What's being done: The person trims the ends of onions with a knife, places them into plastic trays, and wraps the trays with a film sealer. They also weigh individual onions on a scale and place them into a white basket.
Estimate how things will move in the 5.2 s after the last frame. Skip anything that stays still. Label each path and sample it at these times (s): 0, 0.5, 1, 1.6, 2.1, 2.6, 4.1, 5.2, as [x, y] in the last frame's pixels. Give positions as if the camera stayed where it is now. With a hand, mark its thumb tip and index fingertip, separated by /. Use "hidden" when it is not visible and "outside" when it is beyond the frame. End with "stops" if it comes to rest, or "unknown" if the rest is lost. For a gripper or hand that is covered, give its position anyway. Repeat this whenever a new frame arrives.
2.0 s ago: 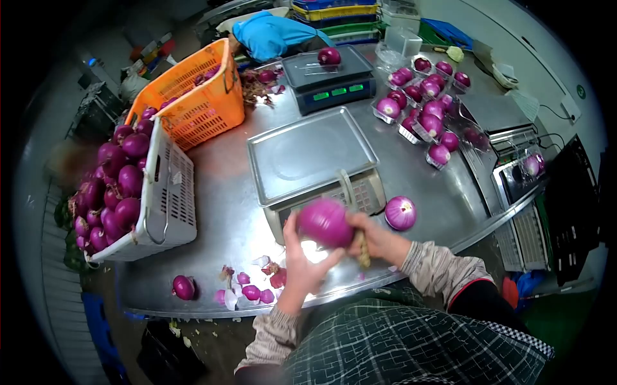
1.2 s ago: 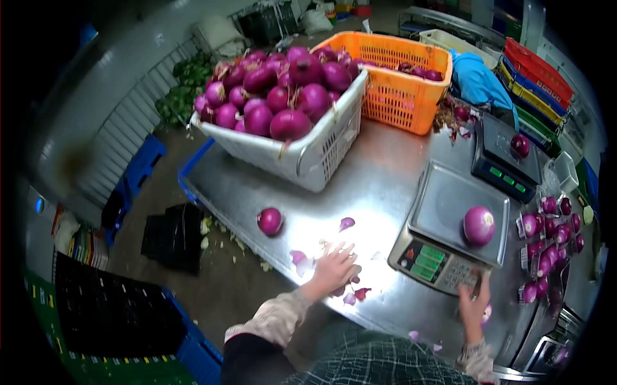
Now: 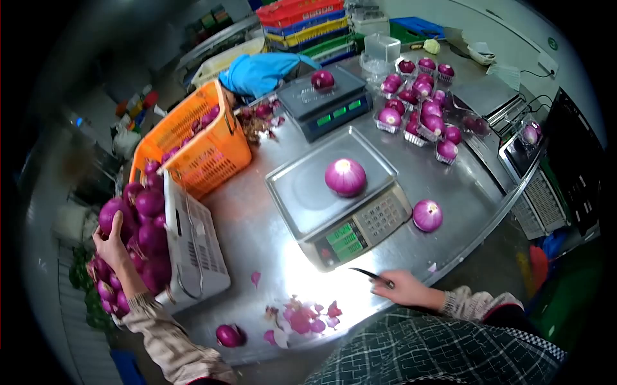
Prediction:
dark red onion: [117, 218] [344, 307] [365, 319] [367, 331] [365, 312] [362, 315] [392, 279] [380, 287]
curved knife: [378, 279] [357, 259] [363, 308] [365, 315] [389, 291] [371, 319] [389, 258] [335, 272]
clear plastic bag: hidden hidden hidden hidden hidden hidden [233, 241] [237, 266]
stack of clear plastic trays: hidden hidden hidden hidden hidden hidden [240, 248] [245, 270]
left hand: [120, 217]/[108, 223] [336, 317]/[328, 290] [358, 335]/[345, 302] [322, 341]/[371, 304] [339, 326]/[354, 301] [384, 319]/[342, 306] [243, 254]/[212, 257] [220, 264]/[222, 272]
right hand: [372, 294]/[372, 283] [350, 284]/[342, 278] [378, 289]/[357, 284] [380, 291]/[358, 288] [375, 307]/[355, 289] [382, 293]/[363, 290] [388, 279]/[384, 254] [280, 264]/[281, 258]

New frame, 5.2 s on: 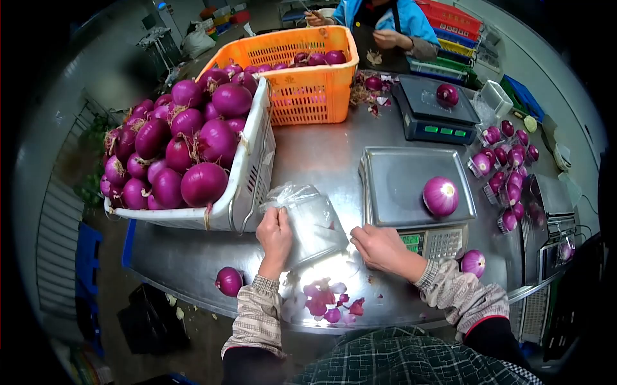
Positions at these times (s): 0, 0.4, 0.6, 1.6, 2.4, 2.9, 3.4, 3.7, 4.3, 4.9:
curved knife: [395, 276] [375, 270] [354, 240] [329, 212] [329, 211] [335, 215] [380, 207] [382, 224] [475, 290] [493, 358]
clear plastic bag: [302, 221] [295, 245] [301, 244] [300, 243] [293, 248] [302, 250] [295, 230] [315, 256] [451, 283] [483, 348]
stack of clear plastic trays: [308, 229] [302, 247] [306, 245] [308, 244] [303, 253] [314, 255] [295, 307] [307, 297] [323, 294] [341, 289]
left hand: [283, 209]/[280, 219] [260, 241]/[257, 244] [293, 259]/[288, 251] [317, 289]/[306, 295] [256, 243]/[259, 237] [267, 240]/[279, 244] [250, 278]/[212, 235] [286, 274]/[265, 253] [430, 317]/[434, 280] [488, 355]/[491, 345]
right hand: [355, 244]/[357, 237] [389, 279]/[394, 275] [362, 263]/[366, 251] [342, 222]/[343, 216] [326, 228]/[330, 228] [332, 232]/[337, 233] [358, 217]/[361, 216] [363, 232]/[364, 236] [467, 299]/[462, 290] [484, 359]/[484, 358]

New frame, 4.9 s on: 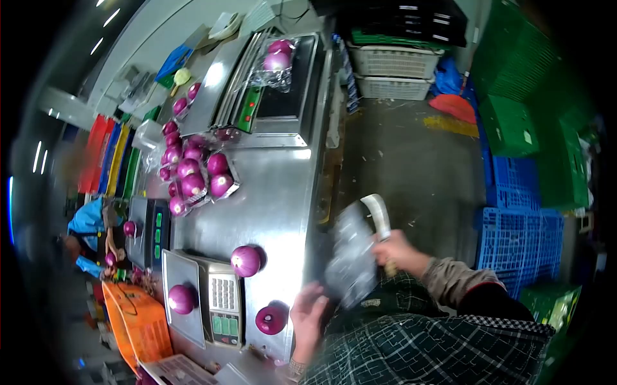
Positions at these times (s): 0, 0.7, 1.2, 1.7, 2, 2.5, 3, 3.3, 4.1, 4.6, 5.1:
peeled purple onion: [180, 298] [180, 298] [180, 298] [180, 298] [180, 298] [180, 298] [180, 298] [180, 298] [175, 294] [168, 306] [162, 300]
curved knife: [383, 227] [350, 188] [277, 359] [231, 371] [230, 366] [234, 360] outside [234, 376] [165, 284] [156, 285] [152, 285]
stack of clear plastic trays: [246, 371] [246, 371] outside outside outside outside outside outside outside stops
clear plastic tray: hidden hidden hidden hidden hidden hidden hidden hidden [185, 372] [175, 342] [183, 330]
left hand: [323, 301]/[316, 287] [264, 361]/[248, 365] [228, 377]/[225, 382] outside outside outside outside outside [207, 367]/[206, 370] [200, 333]/[198, 337] [198, 350]/[197, 353]
right hand: [372, 251]/[373, 248] [339, 187]/[341, 189] [258, 359]/[269, 360] [231, 380]/[234, 372] [233, 376]/[234, 370] [238, 370]/[240, 362] outside outside/[242, 377] [170, 306]/[170, 286] [162, 304]/[160, 283] [151, 297]/[162, 293]

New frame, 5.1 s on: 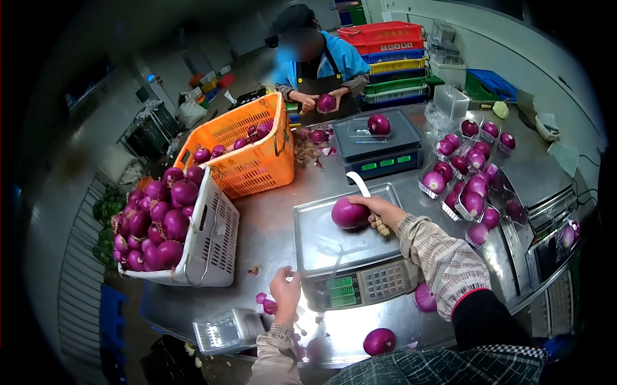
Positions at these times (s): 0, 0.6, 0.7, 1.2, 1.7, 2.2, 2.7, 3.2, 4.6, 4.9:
peeled purple onion: [350, 213] [342, 230] [340, 235] [351, 219] [360, 204] [526, 131] [536, 152] [550, 150] hidden hidden
curved knife: [365, 194] [364, 208] [361, 205] [423, 243] [502, 293] [546, 303] [525, 358] [524, 350] [432, 314] [408, 326]
clear plastic tray: [323, 252] [341, 242] [338, 246] [348, 231] [368, 219] [530, 136] [535, 153] [550, 152] hidden hidden
left hand: [297, 271]/[286, 267] [324, 236]/[324, 232] [323, 238]/[321, 232] [359, 239]/[338, 207] [364, 212]/[348, 191] [523, 141]/[509, 122] [533, 157]/[529, 144] [532, 148]/[525, 139] [244, 339]/[236, 331] [231, 345]/[232, 339]
right hand: [352, 200]/[355, 208] [347, 228]/[352, 212] [349, 229]/[353, 212] [404, 262]/[407, 250] [488, 299]/[484, 295] [542, 308]/[537, 311] [521, 360]/[516, 365] [518, 354]/[513, 359] [424, 326]/[423, 325] [397, 337]/[397, 336]

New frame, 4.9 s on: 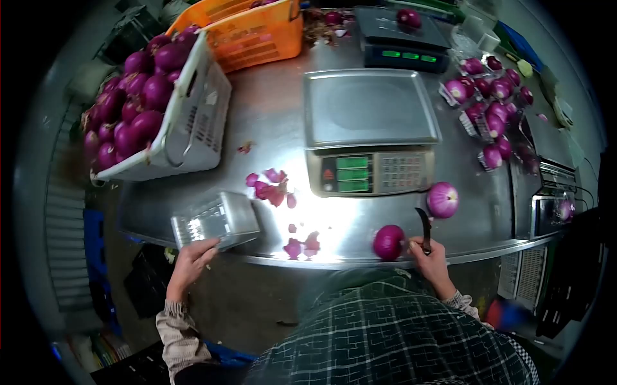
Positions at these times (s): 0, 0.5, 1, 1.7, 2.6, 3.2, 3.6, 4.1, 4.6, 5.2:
dark red onion: [389, 243] [389, 243] [389, 243] [357, 201] [351, 223] [339, 230] [340, 237] [347, 246] [351, 252] [344, 247]
curved knife: [425, 234] [407, 236] [440, 248] [406, 216] [401, 206] [383, 205] [380, 225] [396, 222] [400, 227] [393, 224]
clear plastic tray: hidden [190, 181] [345, 115] stops
left hand: [214, 250]/[215, 242] [205, 205]/[203, 200] [386, 189]/[391, 163] [334, 186]/[365, 189] [321, 209]/[354, 206] [301, 217]/[352, 212] [289, 226]/[346, 212] [299, 230]/[353, 218] [313, 238]/[355, 221] [305, 230]/[347, 217]
right hand: [413, 245]/[410, 244] [390, 245]/[388, 243] [424, 254]/[423, 250] [407, 226]/[394, 230] [379, 223]/[373, 209] [393, 221]/[376, 217] [394, 232]/[391, 230] [387, 234]/[396, 224] [383, 249]/[398, 230] [378, 251]/[400, 232]

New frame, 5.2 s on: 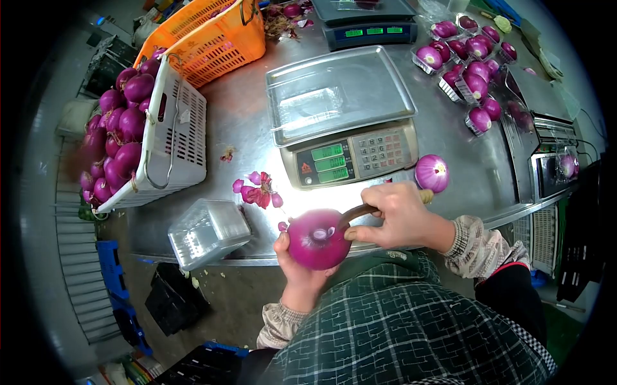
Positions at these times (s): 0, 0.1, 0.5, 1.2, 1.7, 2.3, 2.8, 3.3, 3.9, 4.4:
dark red onion: [319, 240] [320, 241] [324, 242] [308, 233] [282, 221] [304, 231] [292, 216] [293, 213] [288, 210] [271, 209]
curved knife: [361, 211] [358, 210] [360, 217] [343, 207] [333, 239] [338, 221] [327, 193] [327, 219] [328, 193] [330, 228]
left hand: [272, 230]/[319, 209] [273, 231]/[322, 210] [279, 232]/[329, 216] [272, 236]/[309, 207] [252, 221]/[275, 202] [271, 230]/[300, 208] [264, 223]/[288, 193] [270, 221]/[280, 198] [242, 209]/[284, 183] [233, 214]/[265, 188]
right hand: [346, 242]/[372, 218] [344, 241]/[369, 212] [345, 246]/[364, 220] [331, 239]/[356, 209] [326, 275]/[350, 245] [330, 252]/[359, 218] [318, 234]/[343, 196] [309, 240]/[344, 216] [317, 229]/[348, 186] [325, 258]/[333, 215]

